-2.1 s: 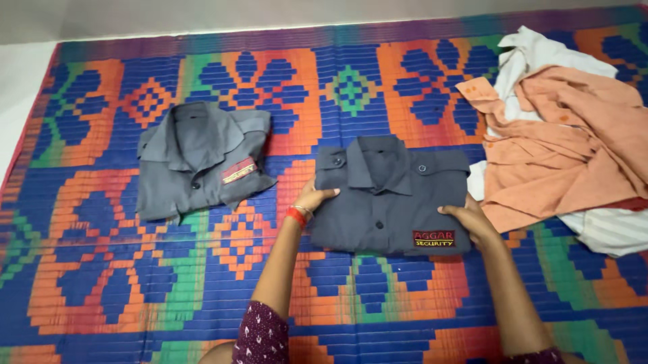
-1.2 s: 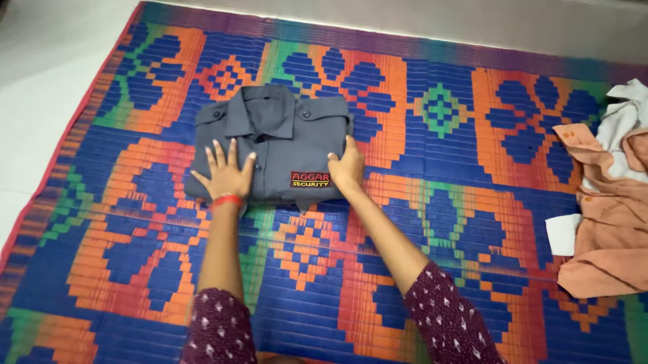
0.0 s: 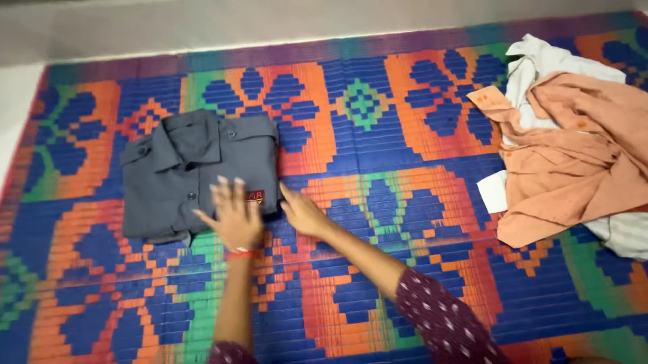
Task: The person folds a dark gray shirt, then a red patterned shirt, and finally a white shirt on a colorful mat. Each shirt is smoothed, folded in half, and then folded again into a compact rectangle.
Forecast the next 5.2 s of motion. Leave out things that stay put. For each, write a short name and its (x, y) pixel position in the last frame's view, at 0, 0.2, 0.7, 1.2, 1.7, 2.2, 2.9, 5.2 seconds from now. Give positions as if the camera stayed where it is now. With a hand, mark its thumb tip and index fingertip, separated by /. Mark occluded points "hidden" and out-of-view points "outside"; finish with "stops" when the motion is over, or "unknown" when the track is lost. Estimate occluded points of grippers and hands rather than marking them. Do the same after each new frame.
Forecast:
peach shirt: (577, 157) (577, 157) (577, 157) (577, 157) (562, 153) (488, 174) (484, 175) outside
red patterned shirt: outside outside outside outside outside outside outside (539, 155)
left hand: (262, 203)/(249, 182) (342, 215)/(331, 193) (405, 205)/(386, 185) (442, 201)/(421, 179) (439, 202)/(420, 179) (447, 203)/(433, 176) (434, 201)/(424, 176) (465, 118)/(454, 82)
right hand: (283, 204)/(284, 182) (349, 221)/(339, 202) (436, 229)/(438, 206) (497, 205)/(527, 186) (480, 224)/(474, 205) (513, 240)/(536, 216) (469, 259)/(468, 248) (623, 221)/outside

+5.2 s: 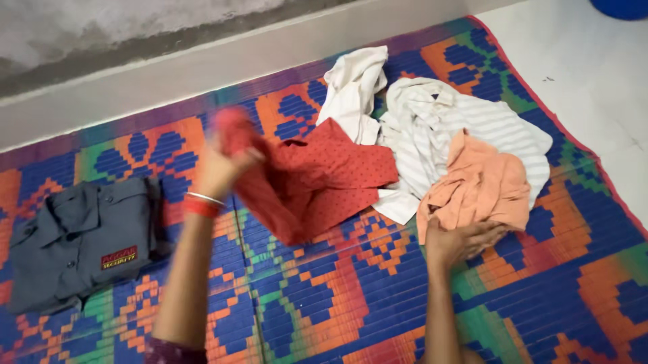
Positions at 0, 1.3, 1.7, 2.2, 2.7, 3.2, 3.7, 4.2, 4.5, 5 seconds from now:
peach shirt: (478, 190) (433, 196) stops
red patterned shirt: (309, 180) (267, 206) (251, 193) (245, 199) (256, 208) (265, 198) (257, 200) (247, 194) (247, 194) (261, 202)
plain white shirt: (354, 93) (354, 93) (354, 93) (340, 101) (444, 119) (390, 125) (390, 125) (432, 104) (421, 114) (421, 114)
left hand: (252, 159)/(237, 129) (119, 226)/(139, 192) (173, 151)/(131, 132) (271, 246)/(256, 227) (268, 242)/(254, 225) (269, 239)/(255, 222) (272, 237)/(253, 220) (271, 234)/(252, 218) (276, 230)/(265, 213) (224, 169)/(220, 170)
right hand: (436, 216)/(497, 223) (411, 150)/(400, 143) (273, 113)/(282, 85) (363, 191)/(356, 178) (536, 70)/(552, 60) (380, 163)/(396, 140) (337, 169)/(334, 149) (481, 100)/(509, 110) (338, 160)/(349, 139) (334, 147)/(338, 143)

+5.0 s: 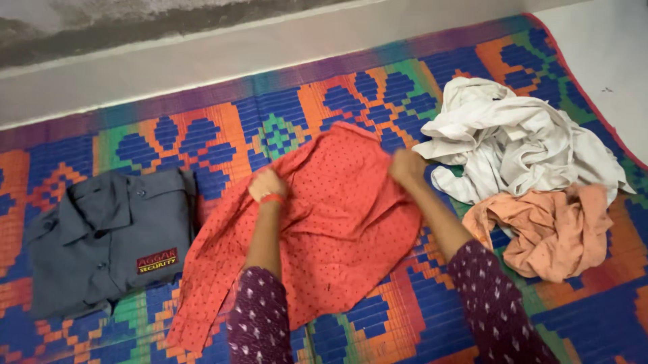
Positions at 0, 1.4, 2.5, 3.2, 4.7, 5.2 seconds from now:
red patterned shirt: (326, 217) (332, 198) (325, 223) (333, 227) (327, 225) (332, 233)
left hand: (276, 175)/(270, 175) (326, 261)/(321, 253) (273, 309)/(272, 318) (339, 293)/(322, 268) (221, 270)/(219, 278) (336, 252)/(332, 248)
right hand: (395, 157)/(398, 153) (402, 239)/(417, 216) (427, 281)/(425, 275) (385, 286)/(401, 258) (397, 276)/(415, 252) (397, 277)/(413, 253)

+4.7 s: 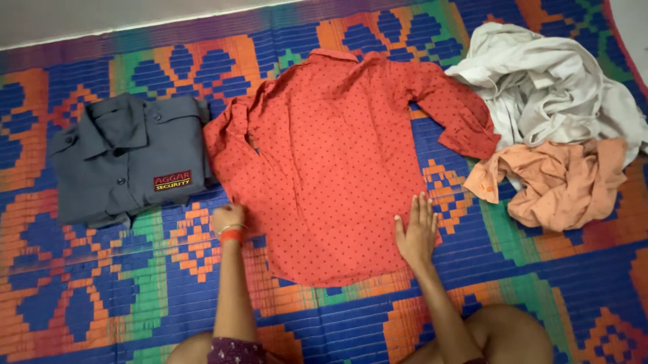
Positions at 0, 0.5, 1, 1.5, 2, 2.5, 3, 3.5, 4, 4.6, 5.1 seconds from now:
red patterned shirt: (334, 167) (338, 168) (341, 161) (346, 169) (348, 164) (344, 168) (351, 176) (343, 177) (340, 176) (333, 165) (338, 161)
left hand: (230, 199)/(228, 206) (340, 187)/(336, 183) (350, 240)/(355, 239) (279, 131)/(273, 125) (290, 166)/(277, 166) (383, 219)/(370, 190) (381, 227)/(368, 197) (359, 231)/(358, 201) (357, 228)/(361, 201) (383, 202)/(381, 196) (348, 210)/(353, 189)
right hand: (397, 217)/(417, 196) (396, 218)/(415, 197) (368, 233)/(365, 217) (356, 255)/(352, 238) (350, 246)/(347, 258) (453, 155)/(474, 135) (483, 151)/(484, 157) (401, 271)/(408, 263) (419, 228)/(404, 222) (403, 183)/(401, 170) (376, 126)/(372, 116)

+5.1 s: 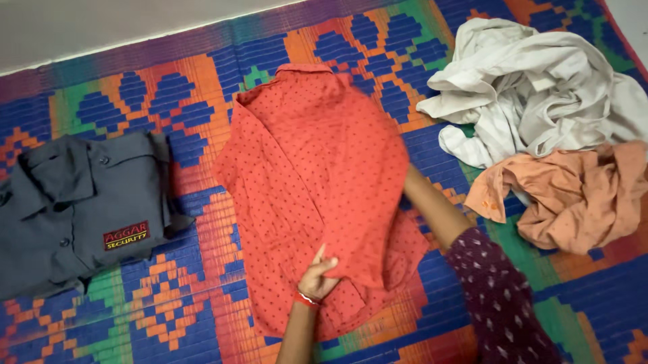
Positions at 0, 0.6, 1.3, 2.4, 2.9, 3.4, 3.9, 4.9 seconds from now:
red patterned shirt: (319, 194) (329, 192) (333, 206) (339, 213) (337, 213) (337, 208) (336, 213) (344, 202)
left hand: (335, 260)/(339, 231) (333, 253)/(346, 231) (364, 264)/(338, 242) (369, 316)/(355, 316) (331, 308)/(321, 312) (316, 322)/(306, 315) (277, 286)/(244, 282) (315, 320)/(309, 282)
right hand: (358, 156)/(353, 143) (372, 165)/(367, 147) (430, 310)/(436, 287) (385, 332)/(387, 290) (375, 340)/(371, 304) (372, 353)/(370, 301) (345, 300)/(351, 278) (336, 214)/(333, 200)

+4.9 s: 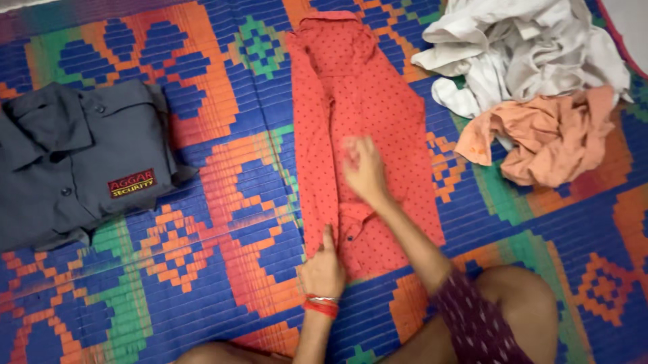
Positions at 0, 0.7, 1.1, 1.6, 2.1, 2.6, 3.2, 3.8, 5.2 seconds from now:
red patterned shirt: (354, 147) (376, 155) (368, 157) (365, 158) (369, 159) (364, 157) (355, 159) (354, 159) (361, 162)
left hand: (332, 257)/(324, 223) (345, 260)/(344, 233) (372, 249)/(354, 252) (378, 260)/(368, 261) (357, 267)/(339, 238) (425, 166)/(401, 153) (343, 118)/(331, 110) (350, 159)/(351, 124) (340, 187)/(321, 172)
right hand: (348, 157)/(345, 144) (414, 254)/(405, 239) (418, 227)/(409, 225) (402, 90)/(407, 83) (420, 132)/(441, 120) (411, 204)/(417, 184) (356, 263)/(358, 215) (381, 254)/(366, 216) (398, 210)/(413, 183)

